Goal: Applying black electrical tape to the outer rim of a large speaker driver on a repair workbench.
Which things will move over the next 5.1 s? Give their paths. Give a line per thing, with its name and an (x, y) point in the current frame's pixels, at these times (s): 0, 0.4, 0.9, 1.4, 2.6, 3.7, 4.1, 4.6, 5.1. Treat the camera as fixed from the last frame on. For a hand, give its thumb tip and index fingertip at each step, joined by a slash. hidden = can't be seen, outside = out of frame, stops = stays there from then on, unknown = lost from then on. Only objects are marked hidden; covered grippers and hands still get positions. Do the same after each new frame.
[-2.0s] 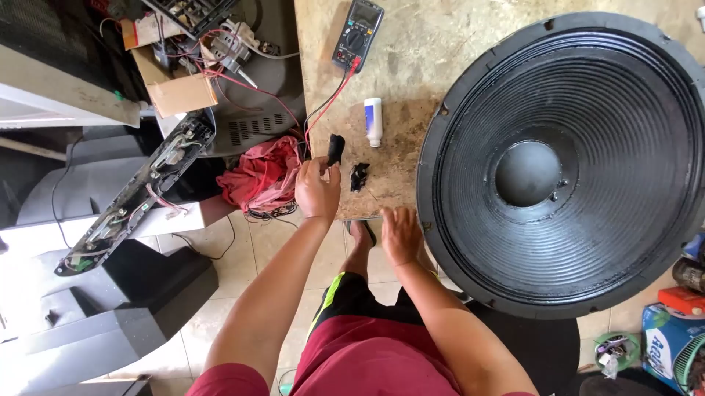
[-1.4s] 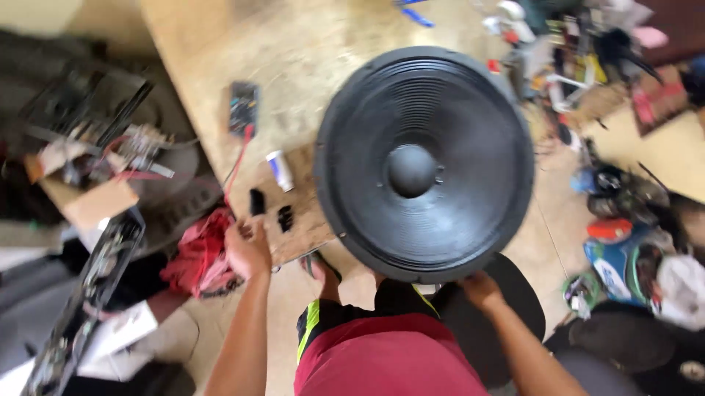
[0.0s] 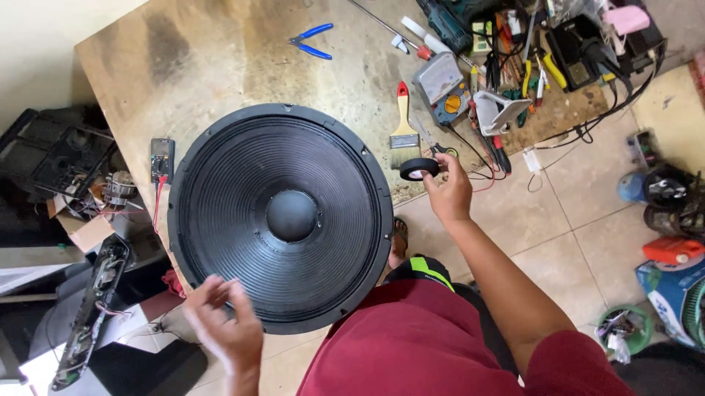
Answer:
black tape roll: (419, 169) (342, 259) (290, 292) (263, 303) outside (189, 306) (110, 370) outside outside
left hand: (233, 286)/(213, 281) (365, 287)/(329, 229) (291, 301)/(276, 281) (258, 307)/(245, 292) outside (166, 296)/(179, 296) (81, 363)/(104, 361) outside outside
right hand: (426, 174)/(436, 156) (347, 279)/(354, 256) (301, 298)/(300, 280) (278, 299)/(274, 280) (210, 295)/(212, 290) (132, 316)/(130, 314) (99, 347)/(105, 346) outside outside

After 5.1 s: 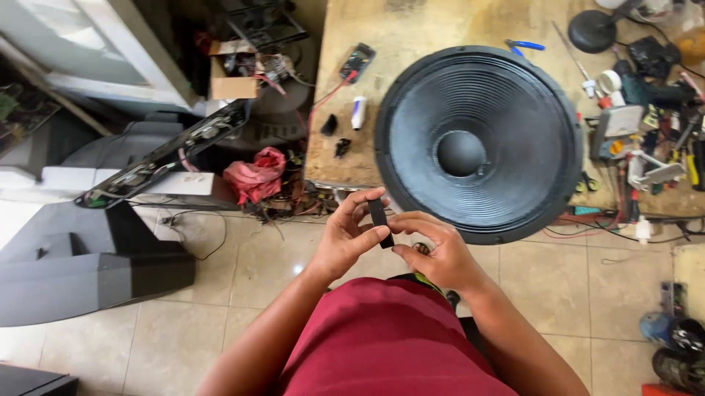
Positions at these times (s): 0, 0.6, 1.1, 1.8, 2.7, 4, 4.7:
black tape roll: (380, 222) (516, 214) (467, 245) (438, 252) (451, 252) (584, 237) (630, 226)
black and green scissors: (589, 181) (589, 181) (589, 181) (589, 181) (589, 181) (574, 175) (605, 201)
left hand: (388, 233)/(378, 193) (526, 237)/(514, 184) (474, 260)/(465, 229) (444, 266)/(434, 239) (456, 270)/(454, 239) (576, 221)/(574, 219) (609, 187)/(608, 191)
right hand: (390, 252)/(390, 229) (524, 194)/(525, 197) (486, 239)/(482, 238) (456, 244)/(453, 244) (472, 239)/(469, 243) (573, 188)/(576, 183) (615, 211)/(606, 203)

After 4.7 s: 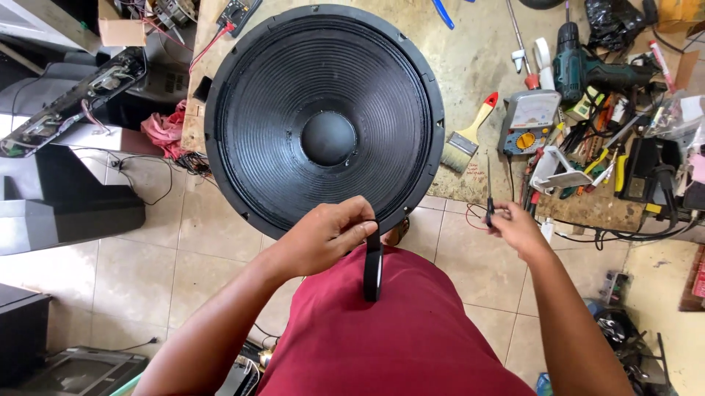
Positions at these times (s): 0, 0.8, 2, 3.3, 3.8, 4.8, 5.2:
black tape roll: (373, 275) (351, 289) (383, 297) (397, 256) (384, 265) (354, 264) (352, 256)
black and green scissors: (489, 205) (436, 287) (447, 286) (492, 179) stops
small black tape offcut: hidden hidden hidden (417, 223) (408, 246) (460, 194) (456, 193)
left hand: (368, 226)/(371, 230) (372, 231)/(360, 236) (405, 236)/(402, 241) (417, 218)/(404, 206) (411, 238)/(400, 214) (352, 298)/(351, 212) (353, 291)/(342, 198)
right hand: (491, 219)/(493, 206) (460, 306)/(438, 290) (457, 313)/(450, 289) (431, 206)/(415, 206) (415, 249)/(410, 224) (457, 190)/(478, 197) (458, 199)/(459, 200)

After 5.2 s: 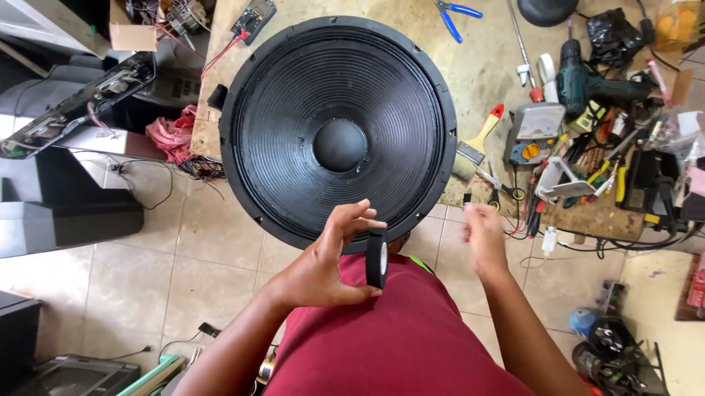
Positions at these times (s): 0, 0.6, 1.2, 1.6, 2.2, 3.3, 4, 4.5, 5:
black tape roll: (377, 260) (376, 244) (319, 225) (297, 228) (304, 234) (332, 245) hidden hidden hidden
left hand: (377, 295)/(369, 202) (337, 242)/(338, 224) (295, 216)/(302, 214) (275, 217)/(279, 221) (273, 225)/(274, 231) (276, 222)/(269, 225) (288, 218)/(279, 223) stops
right hand: (469, 207)/(469, 208) (379, 256)/(384, 236) (304, 242)/(312, 223) (281, 245)/(281, 229) (298, 245)/(278, 237) (326, 257)/(308, 236) (327, 242)/(321, 240) stops

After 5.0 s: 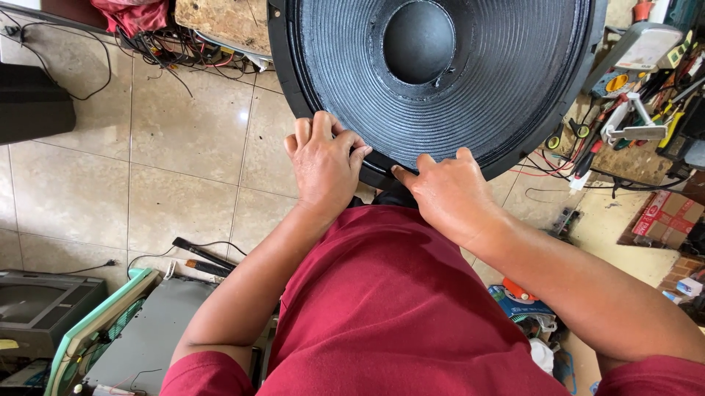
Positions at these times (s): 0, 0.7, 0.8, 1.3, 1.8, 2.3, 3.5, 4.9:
left hand: (368, 149)/(356, 155) (367, 150)/(354, 156) (367, 151)/(355, 157) (367, 151)/(355, 155) (366, 151)/(355, 155) (365, 151)/(354, 157) (376, 143)/(365, 149) (365, 143)/(357, 136)

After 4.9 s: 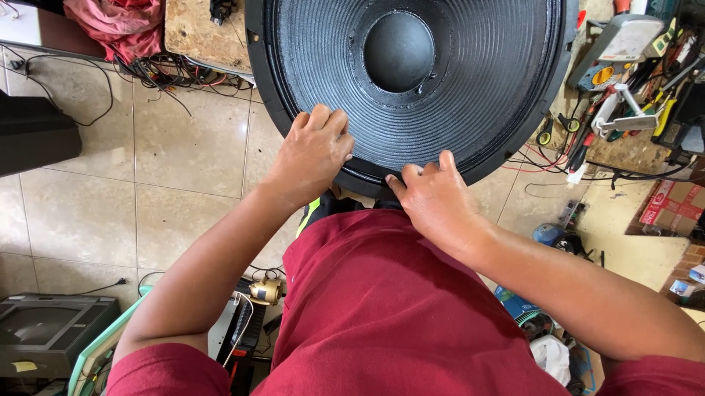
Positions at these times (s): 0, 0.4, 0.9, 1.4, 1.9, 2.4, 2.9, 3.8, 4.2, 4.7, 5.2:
left hand: (351, 152)/(342, 147) (349, 148)/(342, 145) (352, 155)/(349, 147) (368, 162)/(359, 159) (372, 162)/(361, 160) (374, 156)/(361, 162) (379, 187)/(370, 177) (383, 204)/(365, 170) (386, 203)/(365, 169) (386, 203)/(369, 173) (394, 202)/(372, 172)
right hand: (409, 191)/(394, 182) (411, 192)/(395, 183) (412, 193)/(393, 182) (409, 193)/(393, 181) (410, 193)/(394, 181) (410, 193)/(393, 181) (431, 194)/(421, 166) (426, 187)/(411, 178) (424, 183)/(413, 175) (422, 185)/(410, 176) (427, 188)/(415, 174)

